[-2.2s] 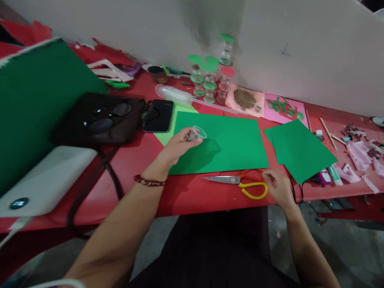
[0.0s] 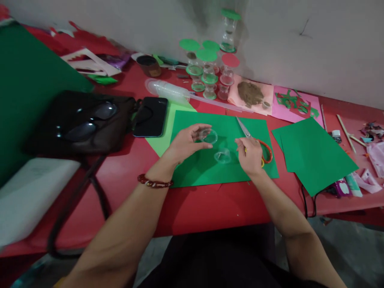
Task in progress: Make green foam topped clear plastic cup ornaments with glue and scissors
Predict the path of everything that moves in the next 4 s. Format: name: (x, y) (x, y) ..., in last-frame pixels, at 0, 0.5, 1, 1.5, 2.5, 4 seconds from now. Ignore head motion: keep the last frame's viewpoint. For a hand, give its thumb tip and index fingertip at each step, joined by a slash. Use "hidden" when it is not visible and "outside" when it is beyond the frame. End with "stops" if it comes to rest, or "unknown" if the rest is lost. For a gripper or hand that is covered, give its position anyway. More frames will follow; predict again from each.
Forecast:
small clear plastic cup: (208, 137) (198, 130) (197, 128) stops
small clear plastic cup: (223, 156) (219, 159) (215, 143) (212, 145) (222, 156) hidden
small green foam strip: (286, 146) (286, 146) (286, 146) (286, 146) (286, 146) (271, 136)
square green foam sheet: (317, 155) (317, 155) (317, 155) (317, 155) (317, 155) (310, 146)
left hand: (214, 147)/(212, 128) (205, 136)/(199, 120) (225, 142)/(224, 138) (224, 145)/(220, 142) (235, 157)/(229, 154) (260, 168)/(264, 165)
right hand: (235, 140)/(232, 142) (212, 164)/(211, 151) (223, 151)/(213, 147) (324, 186)/(337, 183) (314, 185)/(324, 187) (308, 180)/(310, 177)

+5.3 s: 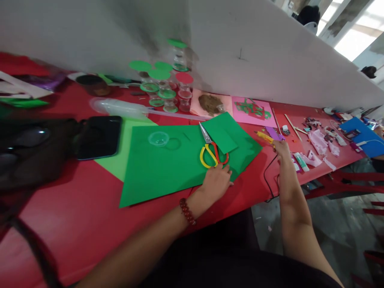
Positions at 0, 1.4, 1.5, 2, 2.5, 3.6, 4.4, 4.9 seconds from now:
small clear plastic cup: hidden (181, 149) (183, 150) (186, 153) stops
square green foam sheet: (241, 150) (235, 143) stops
yellow hot glue gun: (268, 138) (216, 134) (218, 137) (212, 146) stops
left hand: (230, 185)/(229, 178) (188, 157)/(183, 143) (188, 157)/(180, 147) (190, 161)/(185, 150) (190, 161)/(185, 150) (189, 161)/(183, 150) stops
right hand: (272, 138)/(272, 141) (210, 142)/(210, 145) (212, 143)/(211, 147) (205, 154)/(209, 159) (204, 154)/(211, 163) (204, 153)/(212, 159) (203, 153)/(208, 157) (203, 152)/(210, 156)

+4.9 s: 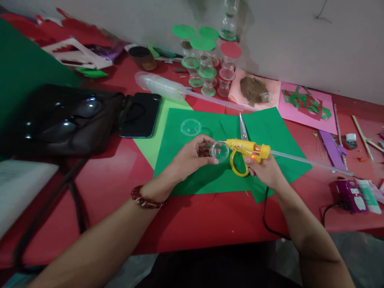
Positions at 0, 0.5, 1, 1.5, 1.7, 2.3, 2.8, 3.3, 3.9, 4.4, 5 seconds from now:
small clear plastic cup: (219, 151) (219, 151) (218, 151) (210, 141) (210, 140) (211, 144) (210, 143) (211, 144) (214, 147) (217, 149) (220, 147)
left hand: (220, 162)/(213, 146) (220, 162)/(212, 146) (220, 160)/(213, 146) (206, 135)/(214, 134) (203, 133)/(213, 135) (205, 134)/(212, 139) (203, 132)/(211, 139) (206, 133)/(210, 140) (209, 136)/(213, 143) (212, 139)/(215, 145) (215, 144)/(218, 141)

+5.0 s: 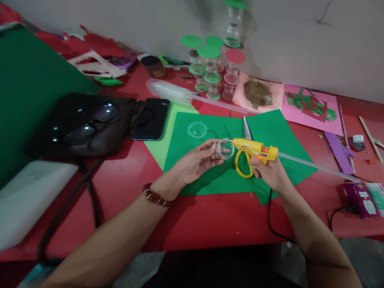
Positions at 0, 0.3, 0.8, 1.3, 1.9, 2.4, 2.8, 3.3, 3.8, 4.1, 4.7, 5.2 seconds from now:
small clear plastic cup: (225, 149) (226, 149) (226, 148) (225, 147) (223, 144) (221, 142) (220, 140) (219, 139) (217, 137) stops
yellow hot glue gun: (256, 149) (256, 149) (254, 151) (253, 153) (251, 155) (250, 155) (250, 156) (251, 155) (252, 155) (253, 154) (254, 153) (256, 151)
left hand: (220, 146)/(222, 143) (222, 148)/(222, 144) (221, 149)/(220, 144) (221, 148)/(219, 143) (220, 144)/(217, 141) (218, 142)/(217, 138) (217, 140)/(215, 137) (214, 139)/(215, 135) (213, 140)/(210, 132) stops
right hand: (247, 155)/(252, 162) (246, 156)/(249, 160) (244, 159)/(249, 164) (242, 162)/(250, 167) (242, 163)/(247, 168) (240, 166)/(246, 171) (241, 166)/(249, 174) (241, 165)/(248, 170) (241, 165)/(250, 171) (241, 164)/(246, 168) (244, 161)/(248, 165) (246, 159)/(249, 164)

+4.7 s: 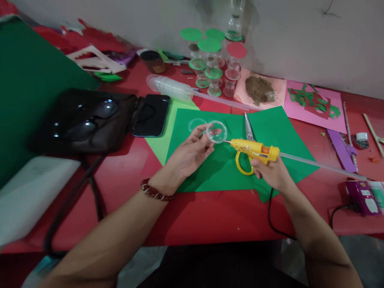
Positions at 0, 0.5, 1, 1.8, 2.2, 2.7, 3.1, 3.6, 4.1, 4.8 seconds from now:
small clear plastic cup: (216, 133) (216, 133) (218, 135) (216, 134) (216, 133) (216, 133) (214, 132) (213, 135) (206, 131) (161, 123)
small green foam strip: (268, 127) (268, 127) (268, 127) (268, 127) (268, 127) (268, 127) (268, 127) (268, 127) (268, 127) (229, 169)
yellow hot glue gun: (256, 150) (257, 148) (259, 146) (257, 148) (254, 151) (256, 150) (259, 148) (305, 138) (309, 150) (309, 150)
left hand: (213, 134)/(209, 128) (213, 135)/(210, 129) (214, 137)/(212, 130) (212, 136)/(210, 129) (212, 134)/(210, 128) (212, 135)/(210, 128) (211, 133)/(210, 127) (206, 132)/(213, 130) (198, 125)/(203, 130) (144, 115)/(148, 112)
right hand: (246, 158)/(249, 163) (247, 156)/(251, 161) (248, 154)/(256, 164) (246, 158)/(253, 164) (243, 160)/(249, 167) (245, 159)/(248, 164) (247, 156)/(252, 163) (292, 149)/(296, 149) (275, 152)/(289, 147) (238, 159)/(234, 154)

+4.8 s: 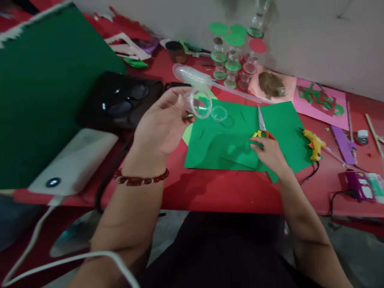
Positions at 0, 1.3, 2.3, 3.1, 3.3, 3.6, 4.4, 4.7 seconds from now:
small clear plastic cup: (200, 104) (212, 143) (212, 144) (211, 146) (217, 138) (224, 126) (255, 126) (257, 126)
small green foam strip: (243, 154) (231, 152) (231, 151) (234, 149) (238, 144) (247, 132) (287, 109) (290, 107)
left hand: (188, 96)/(193, 94) (213, 147)/(217, 141) (210, 146)/(216, 142) (190, 107)/(196, 104) (199, 115)/(204, 113) (232, 134)/(226, 123) (257, 132)/(240, 130) (263, 134)/(249, 130)
right hand: (251, 146)/(246, 142) (250, 147)/(245, 143) (250, 147)/(245, 143) (253, 146)/(247, 141) (261, 141)/(256, 137) (272, 133)/(265, 128) (256, 130)/(259, 128) (258, 129)/(262, 132)

